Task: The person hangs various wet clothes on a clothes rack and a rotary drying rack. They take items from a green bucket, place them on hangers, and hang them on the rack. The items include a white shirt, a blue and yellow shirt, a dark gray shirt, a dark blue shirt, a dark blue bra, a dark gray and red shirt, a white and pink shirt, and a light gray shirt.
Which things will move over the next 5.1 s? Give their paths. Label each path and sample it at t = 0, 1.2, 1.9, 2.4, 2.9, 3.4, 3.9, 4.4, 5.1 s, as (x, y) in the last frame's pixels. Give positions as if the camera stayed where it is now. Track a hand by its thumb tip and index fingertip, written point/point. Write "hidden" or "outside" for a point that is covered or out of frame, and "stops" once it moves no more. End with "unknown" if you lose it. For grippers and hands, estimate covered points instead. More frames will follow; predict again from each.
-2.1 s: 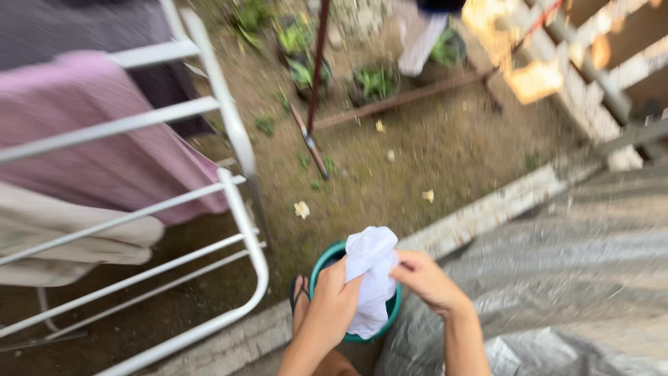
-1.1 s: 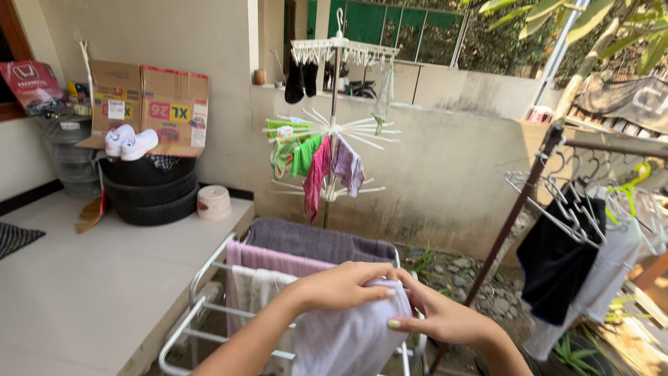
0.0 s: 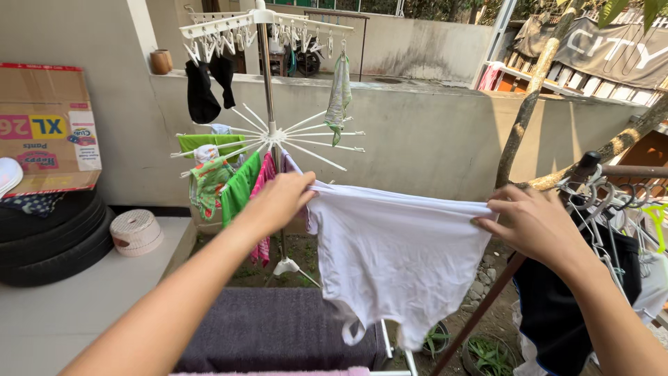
white tank top: (395, 256) (334, 178) (322, 188) (331, 209) stops
left hand: (314, 193)/(308, 184) (317, 161)/(322, 147) (313, 166)/(320, 153) (423, 290)/(431, 293) outside outside outside outside outside
right hand: (475, 223)/(480, 212) (345, 168)/(350, 155) (344, 201)/(345, 196) (472, 337)/(464, 331) outside outside outside outside outside

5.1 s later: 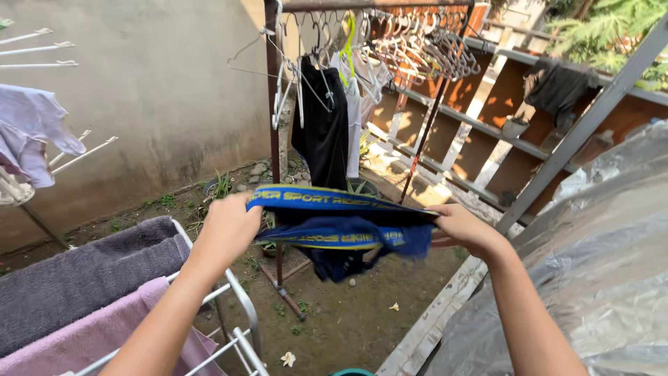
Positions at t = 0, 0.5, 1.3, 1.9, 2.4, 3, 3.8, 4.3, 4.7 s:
navy briefs with blue and yellow waistband: (339, 230) (379, 192) (387, 144) (372, 128) (397, 131) (415, 131) (415, 126) (412, 136) (421, 124)
dusty pink plastic hanger: hidden hidden hidden (450, 126) (430, 104) (409, 75) (412, 98) (405, 107) (409, 103)
left hand: (254, 202)/(251, 207) (347, 152)/(353, 150) (383, 128)/(380, 129) (372, 103)/(368, 96) (406, 85)/(411, 81) (381, 73)/(387, 79) (380, 102)/(386, 114) (373, 102)/(381, 104) (379, 101)/(387, 106)
right hand: (427, 218)/(415, 217) (432, 184)/(423, 180) (400, 79)/(394, 85) (492, 143)/(485, 150) (484, 95)/(475, 98) (453, 131)/(447, 136) (462, 91)/(456, 97) (451, 101)/(443, 111) (482, 86)/(460, 90)

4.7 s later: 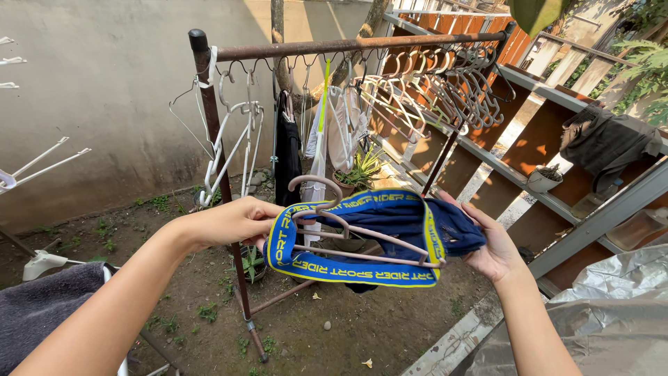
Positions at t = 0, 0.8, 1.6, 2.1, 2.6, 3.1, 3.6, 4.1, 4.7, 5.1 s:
navy briefs with blue and yellow waistband: (371, 238) (333, 222) (334, 251) (343, 267) (338, 243) (328, 253) (377, 268) (419, 254) (410, 146) (368, 128)
dusty pink plastic hanger: (339, 230) (317, 198) (318, 230) (316, 215) (311, 210) (322, 222) (366, 230) (421, 211) (411, 120) (376, 104)
left hand: (289, 226)/(310, 224) (273, 194)/(288, 204) (276, 220)/(287, 227) (277, 219)/(294, 220) (274, 218)/(291, 217) (282, 224)/(299, 221) (290, 207)/(279, 188) (378, 231)/(374, 234) (349, 204)/(353, 200) (328, 189)/(337, 189)
right hand: (465, 205)/(439, 197) (406, 248)/(391, 236) (435, 238)/(436, 238) (430, 226)/(399, 227) (443, 246)/(435, 238) (418, 257)/(400, 222) (396, 233)/(388, 238) (453, 219)/(444, 224) (418, 115)/(423, 119) (378, 107)/(381, 110)

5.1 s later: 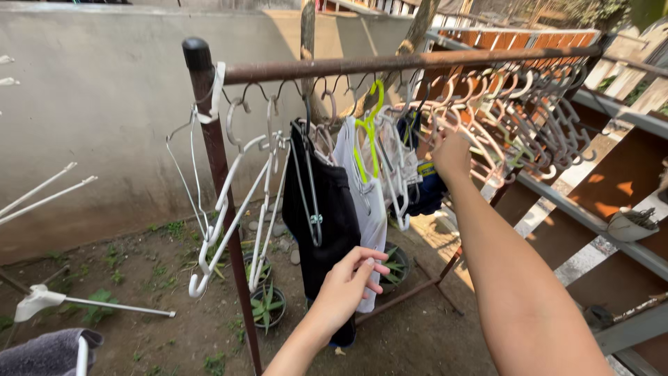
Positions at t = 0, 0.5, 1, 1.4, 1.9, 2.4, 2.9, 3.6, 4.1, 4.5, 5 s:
navy briefs with blue and yellow waistband: (420, 167) hidden hidden hidden hidden (444, 203) stops
left hand: (369, 263)/(382, 261) (321, 361)/(333, 356) outside outside outside outside outside/(389, 362) outside (424, 336)/(424, 307) (236, 281)/(280, 290) outside/(119, 236)
right hand: (434, 139)/(436, 143) outside outside outside outside outside outside/(633, 310) outside outside outside unknown

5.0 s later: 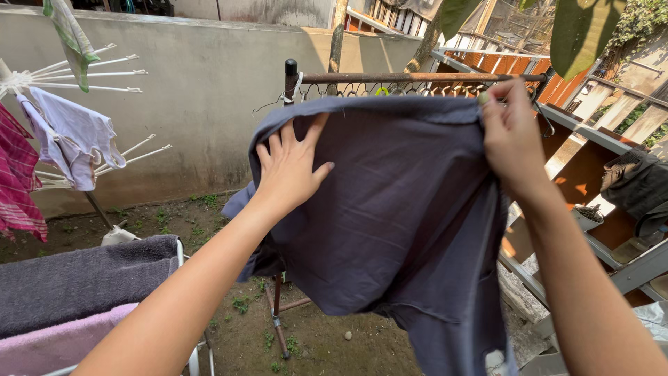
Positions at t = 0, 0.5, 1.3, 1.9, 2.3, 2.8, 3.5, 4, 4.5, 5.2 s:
dark gray shirt with red trim: (386, 209) (434, 231) (409, 268) (370, 236) (369, 253) (317, 306) (310, 296) (338, 278) (450, 246) (482, 188)
left hand: (328, 169)/(316, 115) (367, 296)/(363, 311) (447, 169)/(442, 178) (368, 89)/(360, 105) (374, 103)/(369, 119) (332, 257)/(333, 203) (302, 158)/(300, 149) (352, 187)/(342, 183) (481, 174)/(480, 188) (503, 165)/(499, 167)
right hand: (483, 99)/(485, 103) (534, 16)/(523, 28) (519, 237)/(528, 229) (417, 245)/(431, 230) (399, 245)/(407, 238) (359, 231)/(366, 195) (386, 227)/(382, 205) (449, 183)/(457, 183) (519, 211)/(520, 220) (507, 140)/(504, 139)

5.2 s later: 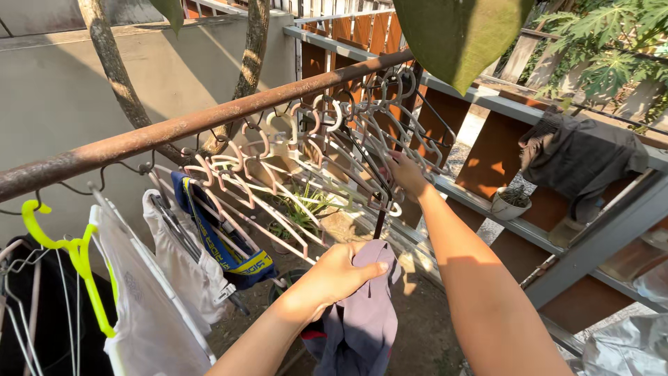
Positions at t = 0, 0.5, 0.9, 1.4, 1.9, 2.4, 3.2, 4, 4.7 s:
dark gray shirt with red trim: (360, 319) (321, 349) outside outside outside outside outside (495, 330) (406, 212)
light gray plastic hanger: hidden (412, 185) (432, 225) (486, 329) (447, 359) hidden hidden (516, 274) (408, 120)
left hand: (382, 267)/(380, 258) (338, 272)/(332, 246) (316, 293)/(313, 261) (328, 280)/(326, 244) outside/(219, 375) unknown
right hand: (390, 158)/(387, 155) (415, 206)/(417, 198) unknown

